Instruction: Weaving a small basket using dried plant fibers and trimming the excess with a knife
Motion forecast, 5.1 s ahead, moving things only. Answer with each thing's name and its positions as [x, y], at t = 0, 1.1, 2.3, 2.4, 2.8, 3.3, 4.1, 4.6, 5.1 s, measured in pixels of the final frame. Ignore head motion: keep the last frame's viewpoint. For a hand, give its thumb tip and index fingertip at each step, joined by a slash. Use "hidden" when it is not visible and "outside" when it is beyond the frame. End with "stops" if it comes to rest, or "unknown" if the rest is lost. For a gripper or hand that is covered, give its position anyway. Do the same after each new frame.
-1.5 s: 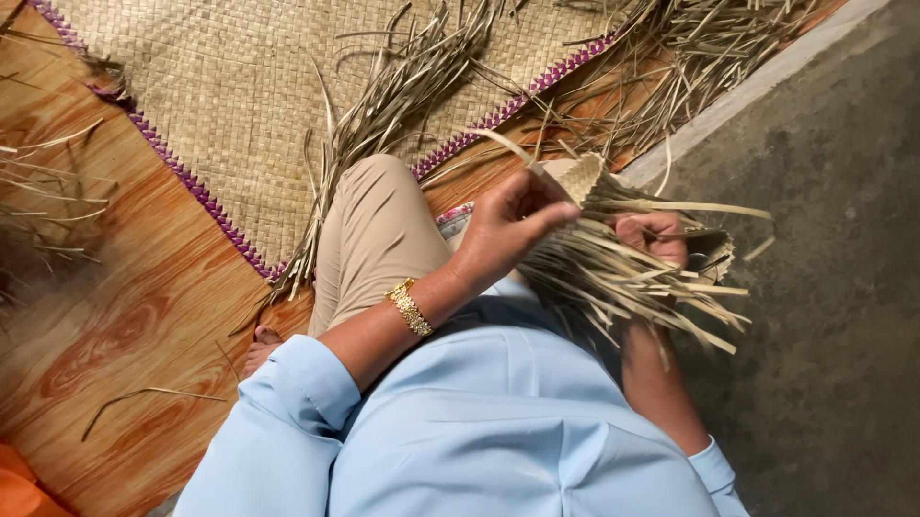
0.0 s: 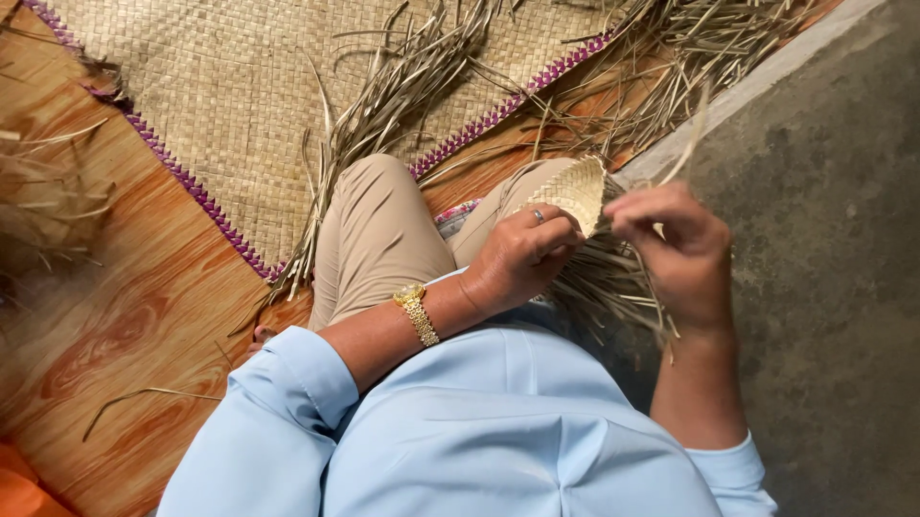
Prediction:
partly woven straw basket with loose fibers: [578, 213] [586, 234] [599, 178] [600, 183] [604, 199] [587, 176] [600, 212] [602, 207] [614, 221]
left hand: [574, 240]/[574, 249] [579, 260]/[570, 262] [568, 175]/[571, 210] [577, 181]/[578, 215] [598, 200]/[576, 219] [600, 234]/[575, 219] [582, 206]/[580, 186] [600, 217]/[594, 212] [617, 229]/[603, 226]
right hand: [603, 222]/[613, 224] [511, 318]/[495, 319] [624, 251]/[598, 257] [622, 241]/[587, 246] [581, 234]/[586, 258] [567, 262]/[563, 282] [617, 230]/[638, 238] [616, 225]/[628, 236] [622, 211]/[634, 189]

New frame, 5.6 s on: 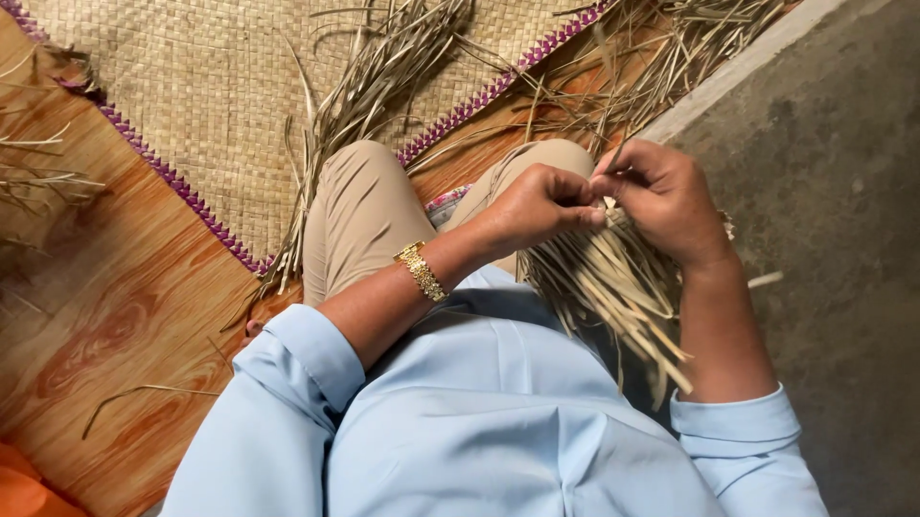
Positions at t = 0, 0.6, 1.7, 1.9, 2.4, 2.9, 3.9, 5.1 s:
partly woven straw basket with loose fibers: [604, 218] [600, 221] [616, 219] [608, 212] [604, 207] [608, 204] [606, 173] [576, 180]
left hand: [608, 219]/[591, 218] [596, 189]/[578, 205] [596, 208]/[602, 204] [596, 206]/[597, 203] [584, 194]/[594, 197] [602, 209]/[600, 201] [603, 179]/[593, 175] [600, 195]/[580, 204]
right hand: [597, 183]/[601, 180] [602, 227]/[607, 226] [619, 242]/[627, 241] [617, 237]/[621, 234] [621, 239]/[620, 249] [616, 233]/[616, 240] [639, 191]/[661, 162] [588, 221]/[586, 225]

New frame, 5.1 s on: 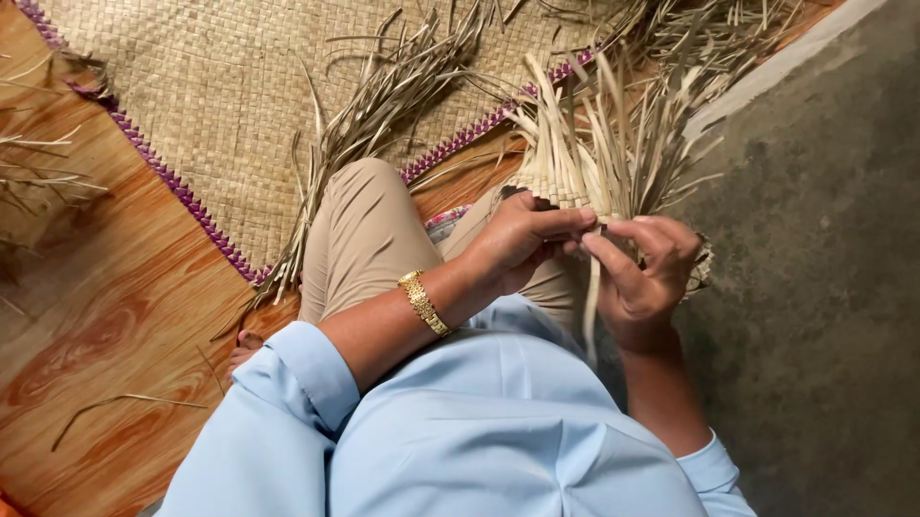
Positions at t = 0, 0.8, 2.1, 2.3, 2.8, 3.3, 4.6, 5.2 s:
partly woven straw basket with loose fibers: [578, 198] [571, 201] [557, 213] [558, 207] [549, 212] [543, 210] [540, 210] [561, 210]
left hand: [599, 213]/[580, 222] [591, 220]/[571, 229] [583, 241]/[563, 245] [585, 245]/[563, 238] [571, 247]/[560, 245] [577, 237]/[566, 248] [574, 232]/[562, 236] [589, 228]/[571, 220]
right hand: [589, 236]/[587, 239] [599, 267]/[588, 274] [605, 266]/[600, 270] [592, 270]/[587, 274] [590, 255]/[595, 252] [582, 253]/[583, 251] [580, 263]/[589, 267] [586, 242]/[595, 252]

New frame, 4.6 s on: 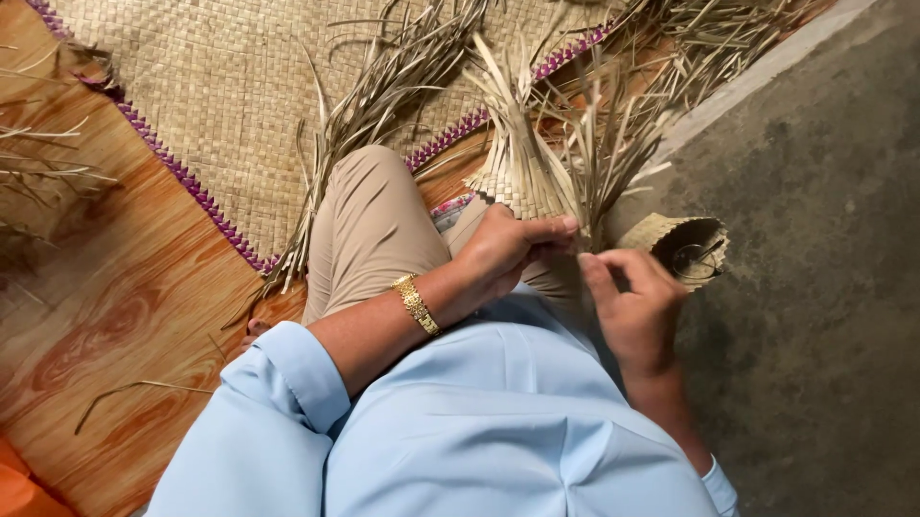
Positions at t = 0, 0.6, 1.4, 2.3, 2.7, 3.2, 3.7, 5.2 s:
partly woven straw basket with loose fibers: [543, 198] [565, 198] [560, 201] [574, 217] [578, 205] [592, 199] [566, 188] [517, 172]
left hand: [579, 221]/[567, 225] [593, 217]/[576, 208] [606, 229]/[589, 223] [647, 266]/[621, 245] [644, 247]/[629, 243] [661, 260]/[643, 260] [590, 208]/[566, 225] [560, 204]/[555, 199]
right hand: [584, 253]/[594, 257] [591, 231]/[601, 241] [602, 237]/[605, 242] [630, 246]/[623, 258] [633, 240]/[629, 252] [649, 240]/[633, 255] [589, 222]/[583, 236] [539, 221]/[530, 201]

